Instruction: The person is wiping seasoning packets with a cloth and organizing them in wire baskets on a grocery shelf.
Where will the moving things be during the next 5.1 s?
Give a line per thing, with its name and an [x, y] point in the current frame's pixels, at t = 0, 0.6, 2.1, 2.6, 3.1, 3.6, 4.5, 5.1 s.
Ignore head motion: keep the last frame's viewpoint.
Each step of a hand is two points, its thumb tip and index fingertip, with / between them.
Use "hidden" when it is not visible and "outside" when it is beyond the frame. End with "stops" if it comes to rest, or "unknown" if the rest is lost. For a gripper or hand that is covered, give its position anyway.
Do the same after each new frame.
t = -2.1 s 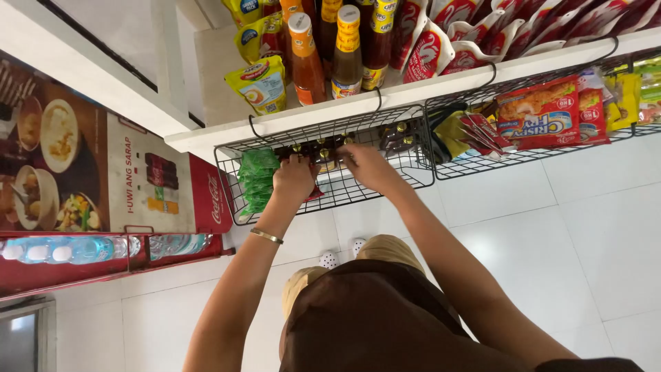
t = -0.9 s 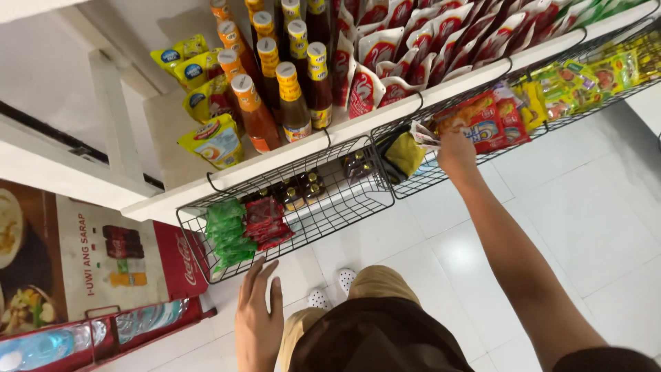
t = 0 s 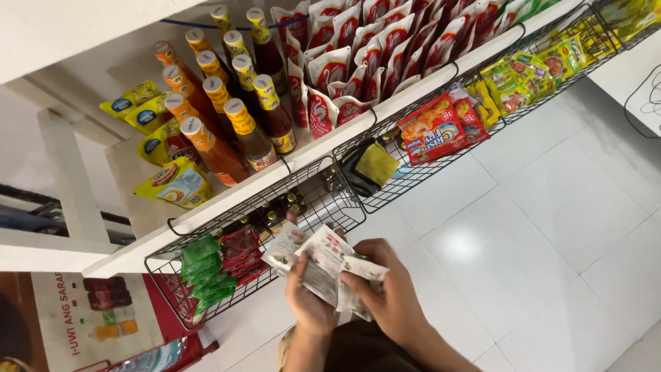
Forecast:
stack of dark red and white sachets: [322, 263] [355, 275] [347, 310] [335, 313] [327, 305] [335, 280] [356, 270] [323, 262]
left hand: [307, 261]/[296, 221] [344, 254]/[369, 242] [331, 278]/[351, 269] [324, 274]/[340, 272] [322, 277]/[318, 252] [315, 274]/[299, 244] [334, 263]/[342, 264] [308, 266]/[301, 254]
right hand: [343, 279]/[350, 261] [384, 270]/[392, 253] [365, 332]/[348, 314] [340, 343]/[327, 342] [328, 321]/[315, 326] [358, 244]/[354, 258] [372, 242]/[373, 245] [345, 285]/[347, 254]

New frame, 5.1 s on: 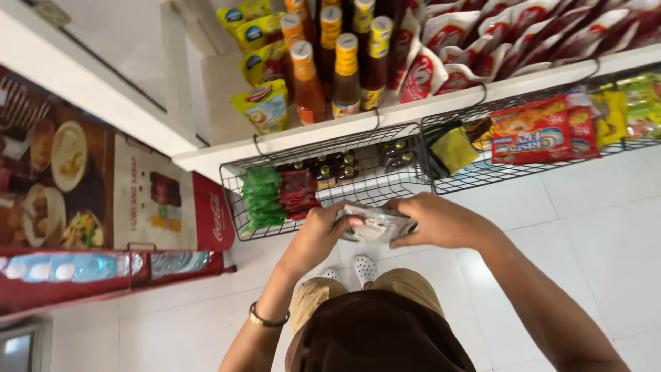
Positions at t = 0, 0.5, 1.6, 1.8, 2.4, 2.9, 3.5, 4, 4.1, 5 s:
stack of dark red and white sachets: [374, 224] [359, 173] [359, 197] [359, 196] [354, 200] [376, 190] [358, 186] stops
small white and blue sachet: [579, 99] [579, 99] [579, 99] [579, 99] [579, 99] [579, 99] [579, 99] [579, 99] [579, 99] [433, 192]
left hand: [362, 222]/[356, 209] [327, 184]/[337, 176] [338, 208]/[336, 194] [335, 209]/[336, 200] [331, 208]/[333, 208] [364, 200]/[368, 188] [350, 193]/[351, 179] [323, 184]/[322, 179] [325, 181]/[324, 177] [445, 188]/[431, 174]
right hand: [392, 254]/[401, 225] [382, 177]/[375, 168] [369, 210]/[367, 189] [373, 206]/[370, 186] [368, 206]/[365, 194] [401, 203]/[397, 185] [521, 208]/[529, 195] [597, 111]/[609, 105] [599, 112]/[601, 113] [469, 175]/[457, 162]

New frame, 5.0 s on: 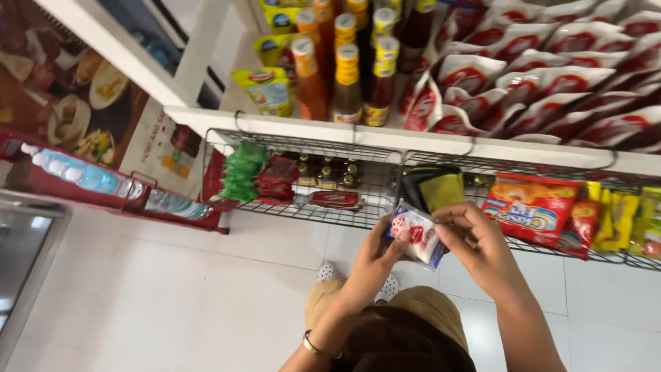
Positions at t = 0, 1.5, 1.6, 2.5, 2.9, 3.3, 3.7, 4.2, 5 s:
stack of dark red and white sachets: [335, 199] [356, 191] [356, 193] [356, 197] [355, 200] [347, 194] [347, 199] [353, 189] [348, 185]
small white and blue sachet: [416, 236] [372, 180] [373, 181] [370, 183] [367, 185] stops
left hand: [406, 234]/[405, 216] [341, 198]/[350, 186] [347, 198]/[355, 183] [321, 184]/[324, 193] [337, 195]/[339, 193] [348, 201]/[328, 197] [334, 195]/[331, 197] [339, 186]/[348, 175] [312, 179]/[324, 177]
right hand: [438, 232]/[434, 215] [368, 189]/[366, 189] [369, 190]/[367, 190] [367, 187]/[365, 188] [366, 190]/[363, 190] stops

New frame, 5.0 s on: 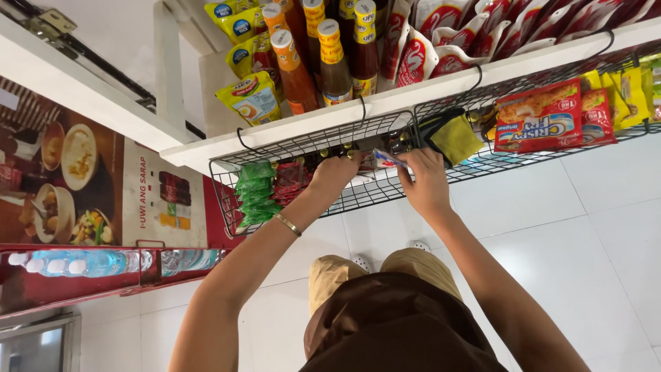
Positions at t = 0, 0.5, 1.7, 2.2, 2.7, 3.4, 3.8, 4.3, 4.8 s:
stack of dark red and white sachets: [362, 170] [355, 184] [337, 194] stops
small white and blue sachet: [388, 158] [387, 160] [387, 181] stops
yellow and black cloth: [451, 137] [451, 137] [451, 137] [451, 137] [451, 143] [555, 130] [520, 143] [632, 125] [437, 203]
red Crispy Fry packet: [538, 118] [538, 118] [538, 118] [538, 118] outside [648, 181] [549, 196] [434, 172] [449, 163]
left hand: [333, 176]/[344, 169] [335, 199]/[346, 190] [385, 190]/[386, 193] [383, 177]/[383, 165] [459, 156]/[439, 149] [541, 144]/[518, 111] [532, 193]/[516, 181] [411, 175]/[410, 166] [416, 201]/[416, 193]
right hand: [399, 165]/[398, 161] [398, 164]/[396, 159] [481, 159]/[477, 152] [559, 131]/[577, 136] outside outside [641, 111]/[539, 133] [640, 144]/[656, 95] [553, 154]/[563, 127]

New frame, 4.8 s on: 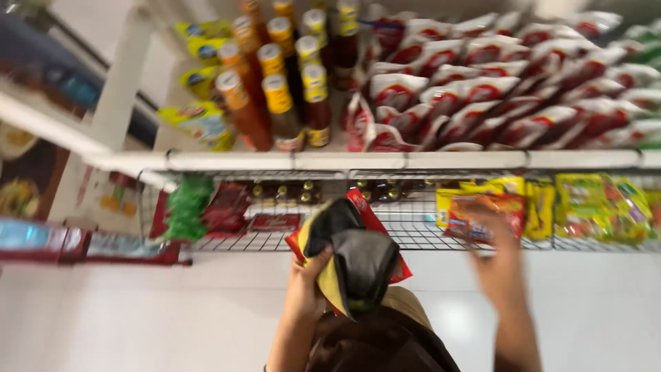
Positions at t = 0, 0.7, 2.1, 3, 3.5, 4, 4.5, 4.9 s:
yellow and black cloth: [349, 256] [234, 274] [278, 244] [377, 219] [510, 243] [622, 291] [623, 283] [578, 262]
red Crispy Fry packet: [370, 222] [226, 236] [271, 206] [367, 203] [494, 262] [607, 267] [634, 245] [568, 235]
red Crispy Fry packet: [485, 217] [485, 217] [619, 188] [631, 215] stops
bunch of yellow seasoning packets: [522, 202] [494, 194] hidden outside stops
left hand: [328, 251]/[332, 242] [212, 279]/[212, 270] [256, 251]/[255, 242] [372, 240]/[371, 190] [503, 308]/[510, 289] [625, 242]/[602, 205] outside/[660, 217] [653, 274]/[619, 218]
right hand: [461, 240]/[470, 219] [472, 218]/[515, 208] outside/[657, 207] [371, 238]/[362, 228] [553, 243]/[516, 222] [654, 275]/[611, 257] [660, 265]/[628, 258] [579, 272]/[560, 259]

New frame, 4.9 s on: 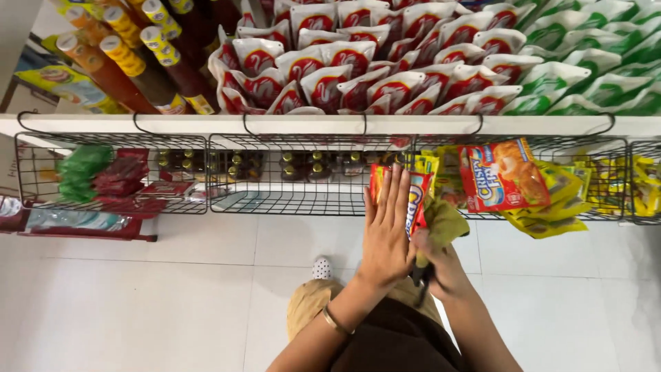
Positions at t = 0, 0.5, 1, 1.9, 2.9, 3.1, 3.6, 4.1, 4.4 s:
yellow and black cloth: [440, 227] [424, 230] [421, 231] [492, 212] [480, 238] [476, 237] [442, 226] [397, 195] [396, 196]
red Crispy Fry packet: [406, 198] [372, 218] [377, 208] [377, 176] [375, 172] [374, 174] [374, 173] [386, 172] [389, 171]
left hand: [426, 230]/[406, 176] [360, 212]/[350, 199] [360, 191]/[356, 198] [410, 188]/[387, 168] [391, 175]/[383, 177] [393, 176]/[388, 177] [391, 175]/[386, 174] [382, 201]/[371, 168] [387, 207]/[375, 169]
right hand: [423, 236]/[417, 224] [389, 231]/[394, 213] [388, 221]/[404, 207] [484, 199]/[503, 196] [480, 230]/[488, 223] [476, 228]/[486, 222] [422, 222]/[448, 212] [395, 207]/[407, 194] [396, 192]/[400, 194]

